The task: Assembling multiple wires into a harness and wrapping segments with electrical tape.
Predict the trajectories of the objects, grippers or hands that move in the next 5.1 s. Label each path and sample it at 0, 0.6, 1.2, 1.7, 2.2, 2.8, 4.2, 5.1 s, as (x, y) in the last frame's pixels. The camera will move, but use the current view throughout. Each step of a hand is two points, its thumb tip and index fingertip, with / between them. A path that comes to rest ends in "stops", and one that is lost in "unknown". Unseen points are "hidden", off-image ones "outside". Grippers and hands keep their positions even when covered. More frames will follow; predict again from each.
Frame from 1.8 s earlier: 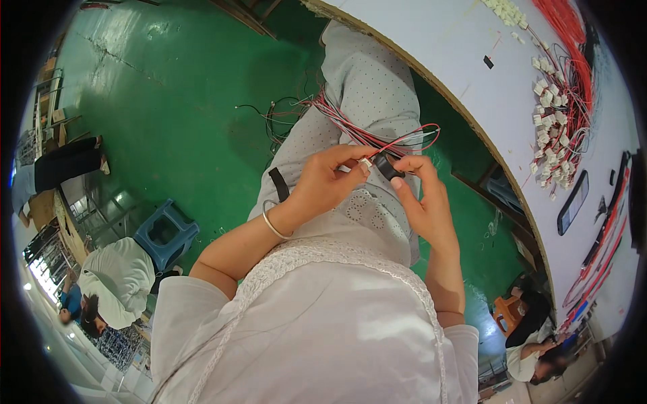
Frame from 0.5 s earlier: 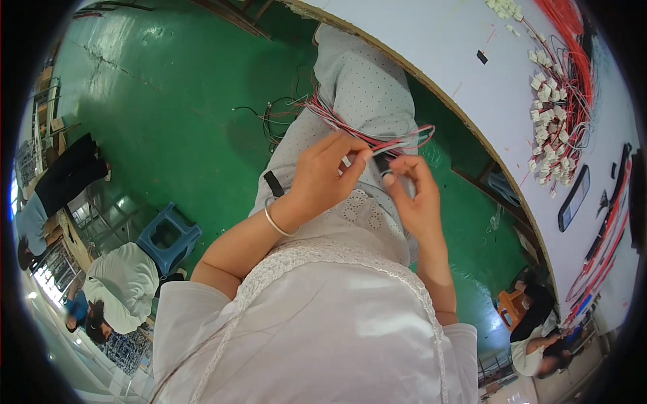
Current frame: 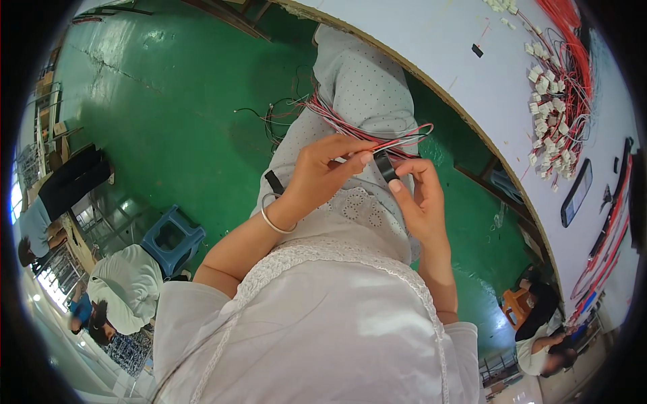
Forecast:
black electrical tape roll: (386, 168) (383, 168) (384, 172) (389, 185) (400, 183) (398, 180) hidden (407, 172)
left hand: (365, 157)/(374, 144) (363, 158)/(372, 146) (365, 158)/(376, 149) (375, 172)/(384, 166) (379, 179)/(380, 171) (378, 175)/(383, 155) (372, 164)/(378, 151) (375, 163)/(380, 149)
right hand: (392, 184)/(399, 172) (389, 185)/(395, 173) (391, 184)/(396, 173) (399, 196)/(402, 185) (398, 194)/(400, 175) (400, 183)/(401, 179) (383, 159)/(381, 162) (385, 156)/(382, 157)

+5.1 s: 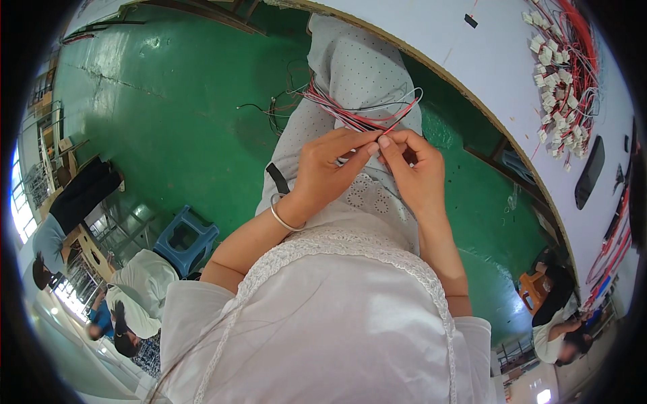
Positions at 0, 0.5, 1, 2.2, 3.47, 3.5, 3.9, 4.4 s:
black electrical tape roll: (408, 156) (367, 141) (345, 120) (352, 140) hidden hidden (344, 130) (363, 152)
wire harness with white connector: (388, 131) (382, 141) (361, 141) (361, 145) (355, 151) (355, 152) (357, 153) (371, 175)
left hand: (373, 149)/(378, 134) (355, 146)/(362, 137) (340, 154)/(346, 134) (348, 149)/(351, 141) (340, 154)/(344, 149) (341, 156)/(346, 153) (343, 153)/(350, 140) (340, 162)/(347, 152)
right hand: (383, 141)/(382, 142) (407, 142)/(408, 128) (368, 143)/(371, 137) (370, 147)/(369, 144) (360, 156)/(360, 148) (359, 158)/(360, 149) (359, 161)/(359, 151) (372, 148)/(369, 145)

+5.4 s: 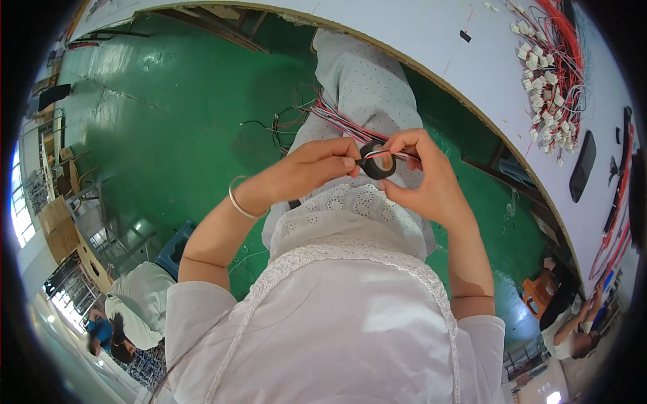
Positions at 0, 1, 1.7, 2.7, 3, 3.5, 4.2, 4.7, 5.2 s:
black electrical tape roll: (377, 161) (397, 191) (380, 174) (395, 161) (395, 138) (392, 191) (404, 140) (404, 199) (404, 143)
wire harness with white connector: (374, 155) (390, 172) (385, 175) (377, 172) (391, 162) (405, 168) (397, 163) (390, 175) (408, 178)
left hand: (358, 164)/(350, 177) (369, 171)/(368, 176) (365, 180)/(358, 178) (380, 182)/(373, 174) (377, 171)/(372, 168) (382, 169)/(385, 164) (380, 168)/(373, 169) (390, 189)/(382, 181) (395, 174)/(390, 169)
right hand: (386, 183)/(393, 164) (406, 190)/(406, 181) (397, 179)/(402, 180) (402, 165)/(397, 171) (415, 148)/(401, 155) (411, 177)/(418, 177) (422, 151)/(411, 155) (416, 174)/(415, 174) (414, 151)/(405, 150)

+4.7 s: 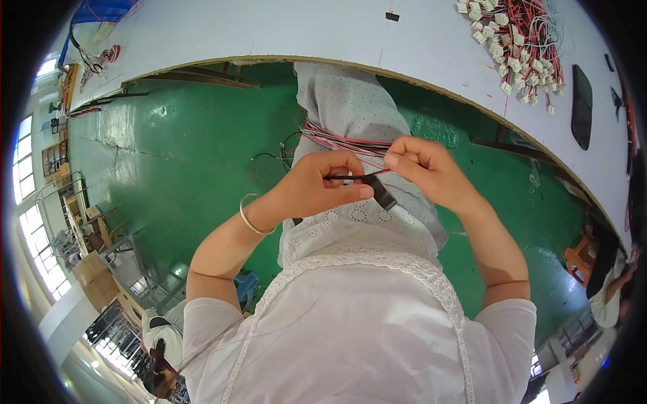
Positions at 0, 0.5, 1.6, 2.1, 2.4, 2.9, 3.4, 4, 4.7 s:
black electrical tape roll: (383, 196) (375, 142) (379, 150) (390, 206) (382, 160) (396, 207) (389, 188) (374, 162) (406, 205)
wire harness with white connector: (364, 177) (385, 174) (381, 168) (409, 184) (385, 179) (389, 188) (379, 180) (379, 183) (378, 201)
left hand: (366, 189)/(359, 184) (370, 175)/(364, 171) (369, 178)/(364, 175) (371, 190)/(369, 198) (374, 185)/(371, 178) (368, 199)/(370, 213) (381, 194)/(373, 183) (384, 183)/(370, 179) (372, 182)/(366, 208)
right hand: (388, 168)/(391, 169) (384, 147)/(379, 148) (386, 152)/(380, 156) (416, 196)/(406, 196) (388, 165)/(391, 170) (420, 226)/(412, 209) (411, 191)/(412, 178) (389, 163)/(389, 165) (427, 216)/(421, 201)

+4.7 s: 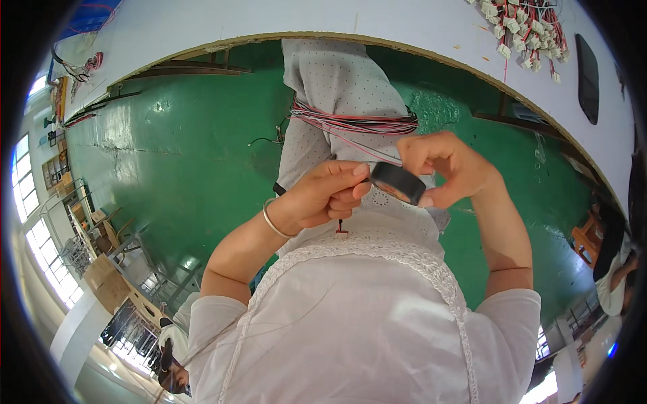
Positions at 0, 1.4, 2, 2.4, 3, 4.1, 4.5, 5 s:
black electrical tape roll: (397, 184) (342, 70) (364, 89) (378, 87) (380, 140) (383, 127) (386, 110) (387, 172)
wire harness with white connector: (366, 181) (357, 14) (361, 117) (363, 122) (377, 131) (366, 142) (376, 120) (385, 146)
left hand: (358, 161)/(354, 188) outside (337, 126)/(338, 108) (353, 133)/(344, 129) (360, 142)/(358, 135) (372, 147)/(375, 145) (383, 141)/(375, 137) (370, 149)/(374, 158)
right hand: (421, 196)/(413, 178) (369, 59)/(358, 68) (386, 87)/(388, 91) (388, 100)/(380, 112) (390, 113)/(402, 132) (413, 129)/(411, 138) (390, 120)/(389, 123) (419, 170)/(413, 160)

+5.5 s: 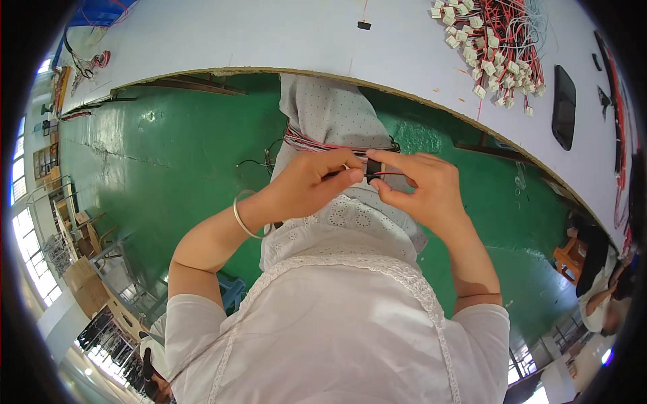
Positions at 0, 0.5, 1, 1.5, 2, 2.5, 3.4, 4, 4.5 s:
black electrical tape roll: (373, 169) (368, 158) (367, 176) (381, 185) (338, 107) (282, 23) stops
wire harness with white connector: (369, 174) (355, 157) (336, 174) (354, 175) (335, 189) (275, 173) (361, 180) (329, 137) (357, 59)
left hand: (354, 177)/(357, 172) (350, 159)/(354, 168) (350, 171)/(346, 165) (359, 170)/(354, 167) (351, 181)/(346, 180) (342, 189)/(352, 180) (347, 184)/(356, 183) (287, 112)/(301, 107) (360, 5)/outside
right hand: (379, 183)/(376, 150) (388, 161)/(392, 152) (365, 176)/(370, 170) (365, 179)/(368, 175) (414, 171)/(413, 174) (287, 37)/(265, 16) (376, 178)/(380, 194) (379, 168)/(373, 162) (359, 113)/(355, 115)

